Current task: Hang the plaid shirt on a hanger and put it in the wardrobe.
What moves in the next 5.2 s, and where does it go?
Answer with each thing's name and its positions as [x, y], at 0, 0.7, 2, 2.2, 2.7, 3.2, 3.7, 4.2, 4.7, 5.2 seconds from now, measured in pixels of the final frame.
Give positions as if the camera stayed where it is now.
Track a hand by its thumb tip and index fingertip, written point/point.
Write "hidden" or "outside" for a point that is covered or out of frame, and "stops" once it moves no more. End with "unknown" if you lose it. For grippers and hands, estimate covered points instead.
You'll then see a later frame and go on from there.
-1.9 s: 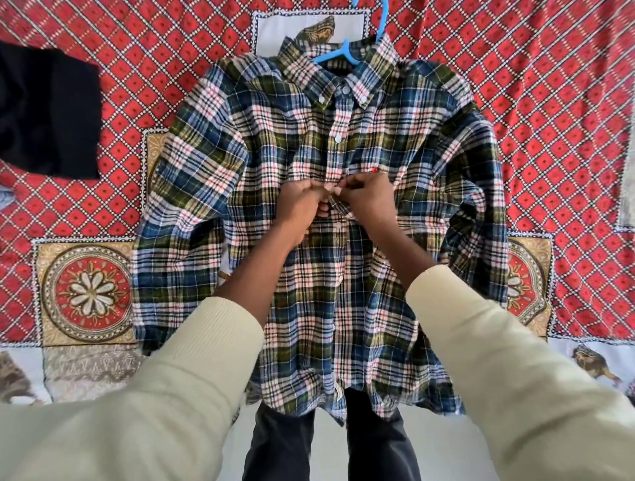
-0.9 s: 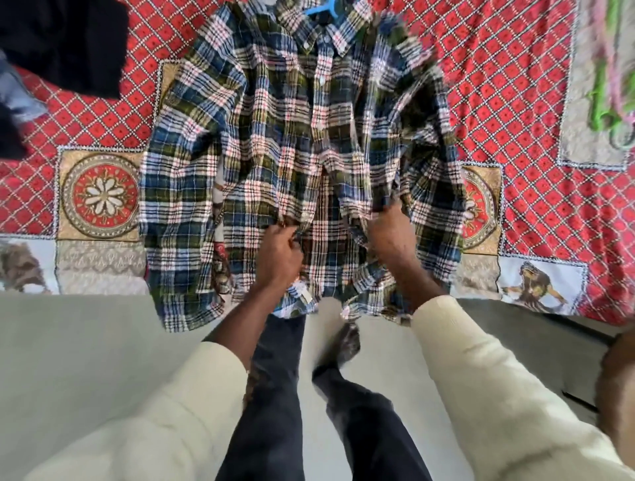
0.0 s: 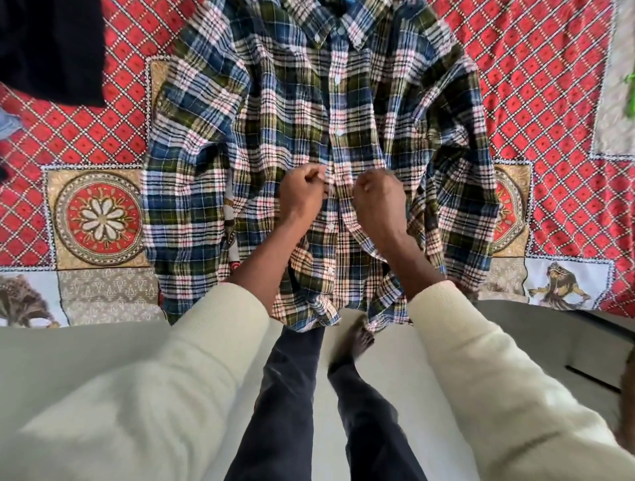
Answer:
plaid shirt: [329, 154] [328, 153] [331, 155] [329, 156] [328, 156] [327, 155] [327, 156] [330, 164] [328, 171] [329, 172]
left hand: [317, 179]/[323, 170] [325, 180]/[328, 176] [330, 178]/[334, 181] [338, 178]/[336, 183] [325, 180]/[324, 168] [330, 178]/[317, 166] [314, 198]/[312, 198] [330, 228]/[328, 221] [330, 229]/[331, 232] [332, 230]/[333, 228]
right hand: [365, 187]/[360, 187] [347, 180]/[341, 181] [340, 185]/[339, 188] [336, 187]/[337, 189] [349, 183]/[340, 188] [340, 177]/[339, 180] [344, 251]/[359, 230] [355, 230]/[347, 219] [340, 231]/[341, 228] [346, 231]/[342, 234]

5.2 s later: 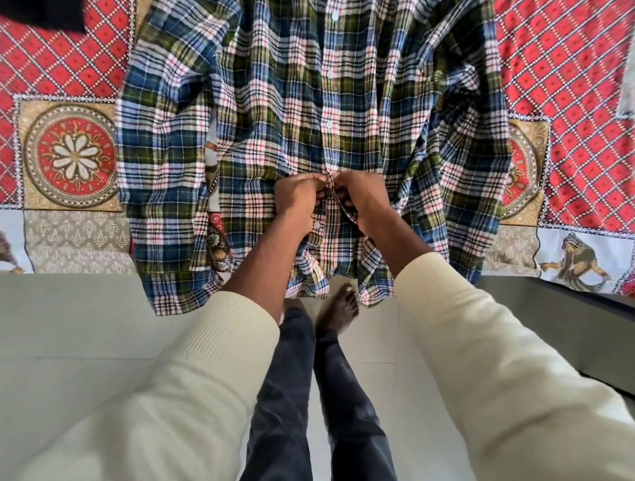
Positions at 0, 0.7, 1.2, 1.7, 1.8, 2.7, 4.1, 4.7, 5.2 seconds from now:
plaid shirt: [321, 112] [319, 113] [319, 116] [318, 116] [319, 113] [319, 127] [314, 125] [314, 128] [311, 129]
left hand: [324, 183]/[324, 180] [319, 181]/[318, 182] [316, 186]/[293, 154] [298, 182]/[288, 173] [302, 208]/[293, 212] [282, 286]/[296, 280] [307, 239]/[312, 227] [312, 237]/[315, 233] [303, 236]/[305, 235]
right hand: [338, 183]/[334, 186] [330, 190]/[327, 191] [333, 186]/[328, 191] [356, 177]/[353, 173] [361, 205]/[365, 206] [371, 300]/[360, 299] [352, 241]/[336, 221] [336, 237]/[335, 241] [322, 249]/[317, 241]

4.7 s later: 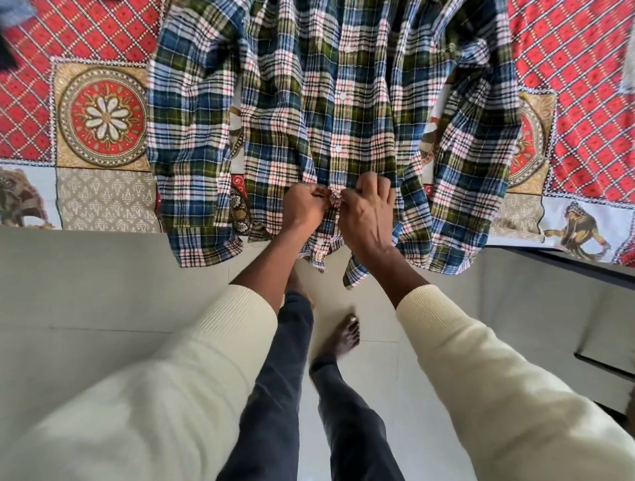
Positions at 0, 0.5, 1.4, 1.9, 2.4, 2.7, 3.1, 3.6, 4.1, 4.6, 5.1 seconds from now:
left hand: [329, 199]/[331, 196] [322, 195]/[323, 196] [321, 193]/[323, 198] [325, 194]/[324, 197] [325, 196]/[321, 197] [326, 200]/[323, 202] [331, 193]/[328, 197] [323, 196]/[329, 199] [323, 246]/[316, 238] [328, 239]/[323, 222] [328, 237]/[327, 235]
right hand: [353, 197]/[352, 202] [339, 209]/[335, 201] [335, 195]/[339, 197] [331, 203]/[329, 203] [335, 200]/[331, 205] [335, 202]/[331, 206] [332, 196]/[334, 205] [334, 201]/[334, 202] [354, 245]/[360, 227] [357, 225]/[392, 210] [366, 245]/[359, 236]

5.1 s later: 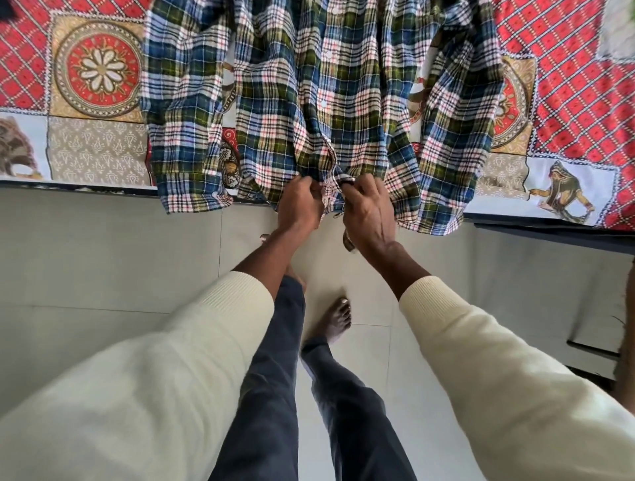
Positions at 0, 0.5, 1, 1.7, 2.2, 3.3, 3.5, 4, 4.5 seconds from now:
plaid shirt: [325, 56] [327, 54] [326, 56] [326, 57] [326, 56] [329, 70] [329, 70] [329, 83] [329, 82]
left hand: [317, 192]/[317, 190] [293, 201]/[294, 199] [304, 198]/[306, 199] [305, 198]/[305, 198] [317, 189]/[312, 197] [289, 93]/[289, 86] outside outside outside
right hand: [354, 195]/[347, 187] [325, 215]/[321, 217] [320, 199]/[326, 207] [321, 204]/[316, 206] [315, 193]/[313, 198] [363, 89]/[357, 94] [386, 2]/outside outside outside

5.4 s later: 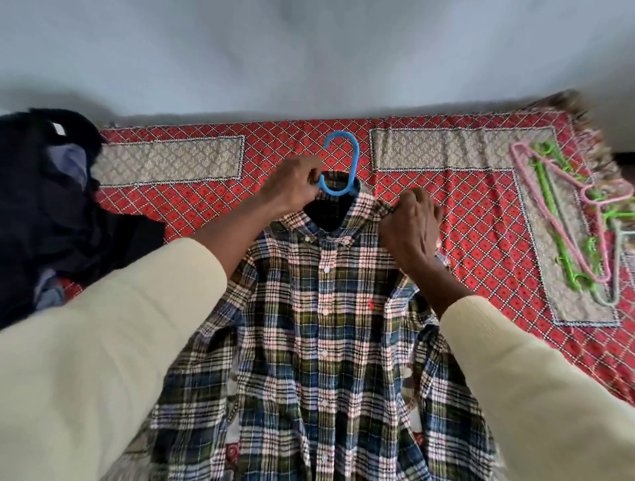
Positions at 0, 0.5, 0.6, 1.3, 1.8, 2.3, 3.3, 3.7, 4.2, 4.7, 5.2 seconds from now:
plaid shirt: [323, 357] outside hidden hidden hidden hidden hidden hidden hidden hidden hidden
left hand: [312, 188]/[314, 182] [528, 206]/[393, 119] unknown

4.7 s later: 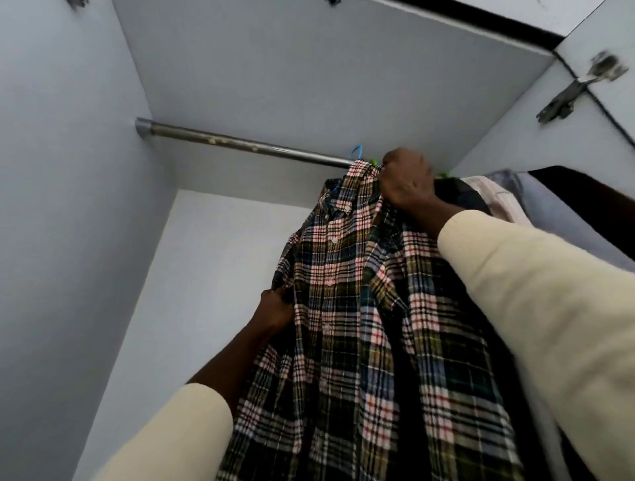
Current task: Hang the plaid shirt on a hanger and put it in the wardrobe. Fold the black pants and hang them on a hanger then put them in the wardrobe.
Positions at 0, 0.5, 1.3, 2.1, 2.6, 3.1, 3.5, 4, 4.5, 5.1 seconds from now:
plaid shirt: [352, 337] [358, 350] [326, 419] outside hidden hidden hidden hidden hidden hidden
blue plastic hanger: [357, 155] [338, 168] [333, 159] hidden hidden hidden hidden hidden hidden hidden
left hand: [297, 301]/[297, 301] [313, 340]/[309, 334] [247, 400]/[244, 367] unknown
right hand: [391, 171]/[387, 172] [378, 179]/[380, 186] [364, 338]/[406, 309] unknown

